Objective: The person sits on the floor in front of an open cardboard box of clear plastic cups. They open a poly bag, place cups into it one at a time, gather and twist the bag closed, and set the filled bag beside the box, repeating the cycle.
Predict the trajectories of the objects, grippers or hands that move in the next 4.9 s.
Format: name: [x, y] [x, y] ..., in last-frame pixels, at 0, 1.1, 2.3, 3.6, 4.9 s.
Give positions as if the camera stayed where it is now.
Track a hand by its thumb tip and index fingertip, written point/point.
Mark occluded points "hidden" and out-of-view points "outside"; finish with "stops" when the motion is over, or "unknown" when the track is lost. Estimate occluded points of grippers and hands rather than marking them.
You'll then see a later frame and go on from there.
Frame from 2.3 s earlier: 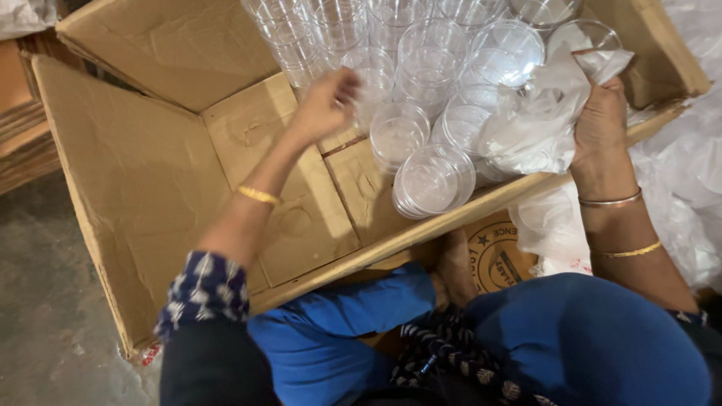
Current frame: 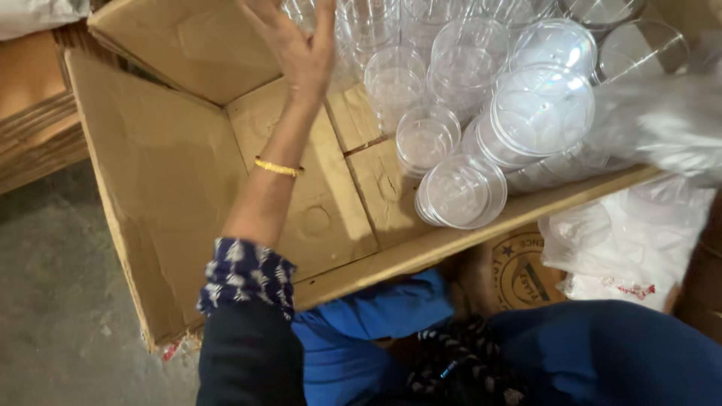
bunch of clear poly bags: hidden [664, 115] [661, 121] hidden outside
clear plastic cup: [307, 17] [425, 104] hidden hidden hidden
clear plastic cup: hidden [330, 51] [288, 19] hidden hidden
left hand: [326, 7]/outside [433, 144]/[395, 90] [322, 44]/[258, 9] [355, 91]/[335, 41] [569, 142]/[604, 68]

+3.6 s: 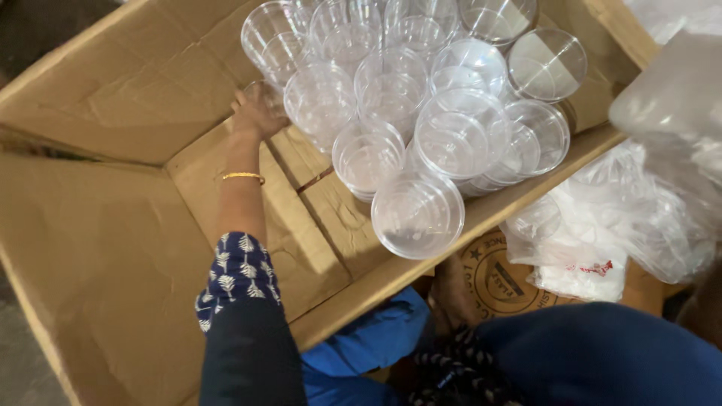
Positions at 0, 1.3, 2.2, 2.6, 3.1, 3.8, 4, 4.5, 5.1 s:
bunch of clear poly bags: hidden [700, 148] [557, 228] [523, 250] [497, 248] [540, 203] [556, 186] [614, 171] [677, 199]
single clear poly bag: hidden hidden hidden hidden hidden [453, 293] [456, 278] [424, 225] [445, 330]
stack of clear plastic cups: [416, 212] [416, 212] [416, 212] [416, 212] [416, 212] [416, 212] [416, 212] [416, 212] [424, 246]
left hand: [293, 125]/[263, 79] [494, 152]/[506, 81] [516, 246]/[509, 203] [469, 244]/[465, 231] [464, 233]/[454, 225] [362, 267]/[363, 269] [362, 254]/[355, 247] [376, 200]/[361, 180] [369, 254]/[373, 215]

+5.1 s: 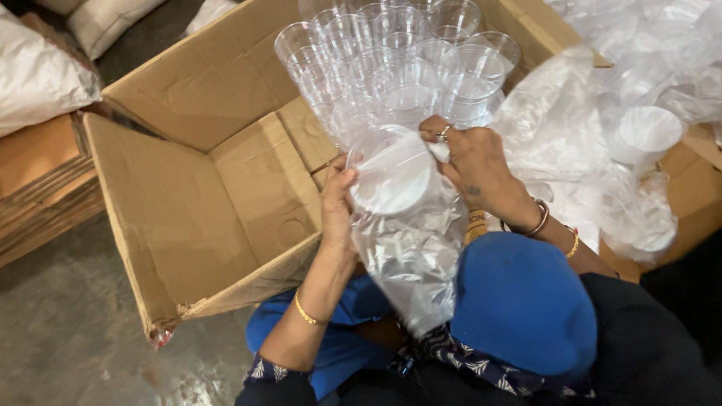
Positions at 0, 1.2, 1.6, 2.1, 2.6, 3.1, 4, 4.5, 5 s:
bunch of clear poly bags: [551, 118] [588, 154] [645, 200] [554, 180] [495, 168] [454, 159] [452, 172] [485, 131] [538, 129]
single clear poly bag: [406, 237] [401, 322] [457, 329] hidden hidden hidden hidden hidden hidden
single clear poly bag: hidden hidden hidden hidden hidden hidden hidden [445, 195] [433, 179]
stack of clear plastic cups: [390, 171] [372, 259] [461, 376] hidden hidden hidden hidden hidden hidden
left hand: [349, 172]/[357, 155] [293, 213]/[335, 168] [430, 365]/[460, 311] outside/[417, 320] [484, 364]/[526, 304] [434, 126]/[430, 131] [444, 137]/[441, 136] [413, 150]/[413, 162] [372, 133]/[365, 128]
right hand: [433, 157]/[423, 136] [443, 205]/[439, 194] [447, 200]/[442, 193] unknown

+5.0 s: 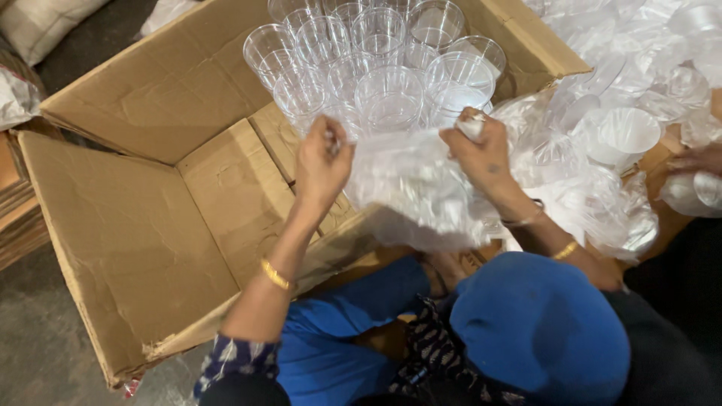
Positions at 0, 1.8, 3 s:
bunch of clear poly bags: [525, 133] [597, 48] [457, 176]
left hand: [347, 142]/[339, 136] [358, 174]/[359, 159] [453, 152]/[443, 140]
right hand: [445, 135]/[457, 136] [624, 44]/outside [462, 139]/[467, 138]

